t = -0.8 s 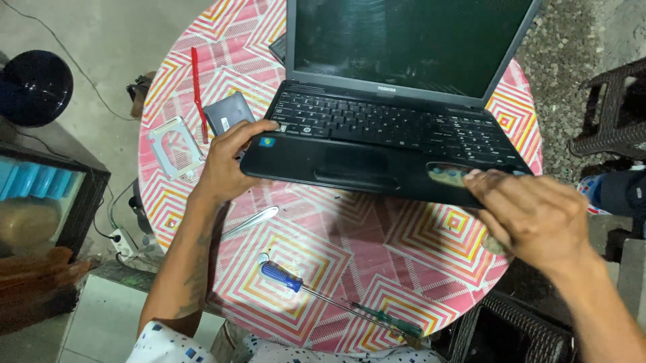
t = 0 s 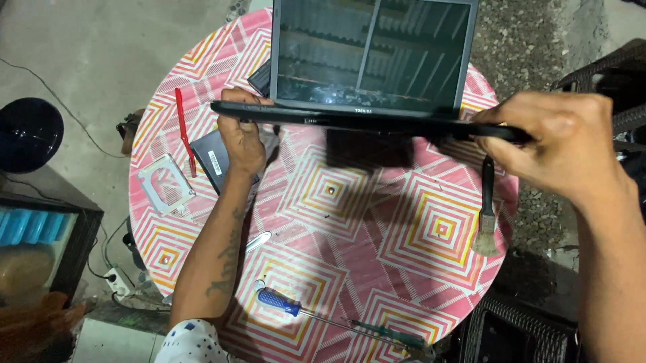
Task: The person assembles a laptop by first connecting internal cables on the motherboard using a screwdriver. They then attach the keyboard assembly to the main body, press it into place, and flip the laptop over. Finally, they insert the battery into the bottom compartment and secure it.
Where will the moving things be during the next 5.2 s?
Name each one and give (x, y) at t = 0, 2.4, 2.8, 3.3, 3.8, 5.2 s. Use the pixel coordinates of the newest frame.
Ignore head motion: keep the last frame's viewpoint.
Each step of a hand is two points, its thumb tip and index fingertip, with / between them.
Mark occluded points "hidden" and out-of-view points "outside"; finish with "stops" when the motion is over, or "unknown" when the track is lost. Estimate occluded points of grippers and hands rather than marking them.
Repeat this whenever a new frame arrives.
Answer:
black Toshiba laptop: (371, 116) (376, 90) (373, 121) (365, 166) (364, 173) (352, 176)
left hand: (244, 123)/(255, 106) (274, 32)/(270, 52) (278, 59)/(277, 90) (280, 101)/(275, 122) (289, 117)/(270, 125) (302, 126)/(279, 110)
right hand: (480, 127)/(486, 126) (512, 53)/(508, 53) (495, 76)/(496, 61) (478, 134)/(485, 124) (469, 143)/(479, 137) (448, 150)/(465, 147)

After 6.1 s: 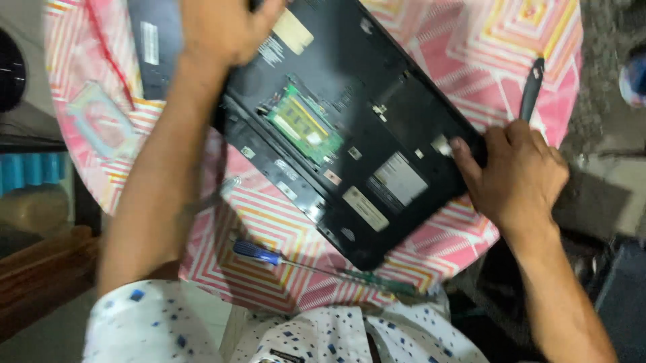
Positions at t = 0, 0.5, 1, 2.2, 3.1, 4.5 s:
black Toshiba laptop: (338, 126) (323, 126) (317, 114) stops
silver metal hard drive bracket: (103, 121) (103, 121) (103, 121) (103, 122) (206, 158) (371, 196)
right hand: (457, 143)/(493, 147) (411, 136)/(426, 102) (357, 156)/(359, 118) (353, 149)/(356, 118) (463, 149)/(442, 133) (380, 203)/(388, 170)

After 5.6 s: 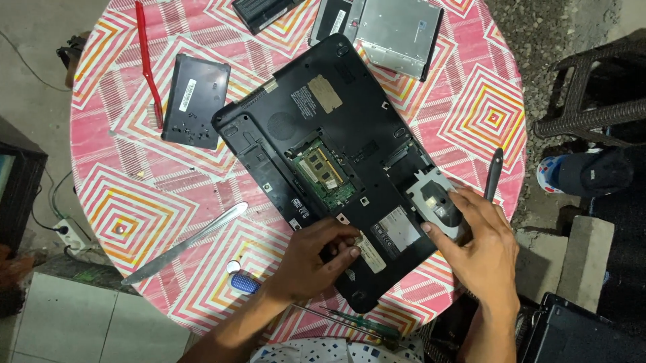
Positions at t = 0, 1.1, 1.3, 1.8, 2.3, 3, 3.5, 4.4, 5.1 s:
silver metal hard drive bracket: (438, 203) (424, 185) (424, 185) (423, 184) (425, 184) (423, 181) (419, 180) stops
right hand: (431, 228)/(450, 193) (416, 209)/(430, 178) (415, 209)/(430, 178) (427, 213)/(433, 179) (446, 210)/(452, 188) (451, 203)/(453, 185) (452, 200)/(446, 183) (421, 187)/(425, 174) (416, 156)/(413, 154)

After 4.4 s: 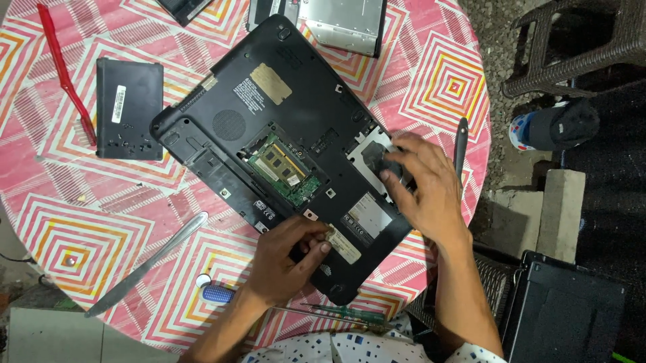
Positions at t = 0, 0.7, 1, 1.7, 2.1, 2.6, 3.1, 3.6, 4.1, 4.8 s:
silver metal hard drive bracket: (378, 160) (378, 165) (383, 166) (424, 152) (399, 159) (391, 167) (396, 169) (394, 169) (387, 164) (386, 164)
right hand: (383, 172)/(386, 159) (375, 140)/(371, 138) (365, 139)/(376, 133) (454, 162)/(467, 108) (418, 183)/(429, 171) (408, 195)/(413, 184) (404, 201)/(408, 186) (399, 204)/(414, 169) (392, 198)/(405, 160) (388, 198)/(403, 157)

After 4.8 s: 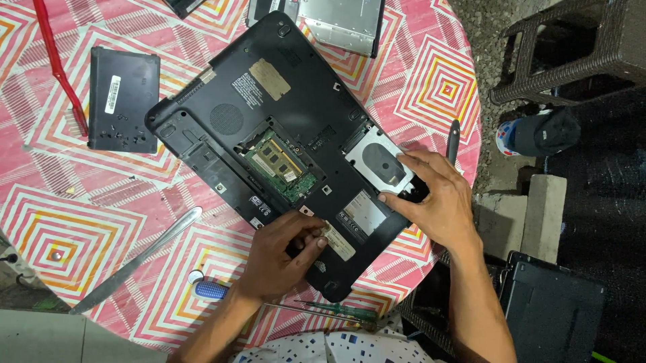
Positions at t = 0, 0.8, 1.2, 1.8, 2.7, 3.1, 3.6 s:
left hand: (323, 238)/(326, 227) (322, 237)/(326, 228) (323, 238)/(326, 227) (323, 245)/(324, 231) (89, 157)/(71, 141) (76, 89)/(70, 66) (109, 84)/(97, 43)
right hand: (382, 195)/(398, 156) (390, 178)/(395, 144) (396, 162)/(396, 145) (399, 158)/(398, 145) (405, 164)/(401, 146) (400, 160)/(400, 145) (398, 158)/(399, 144)

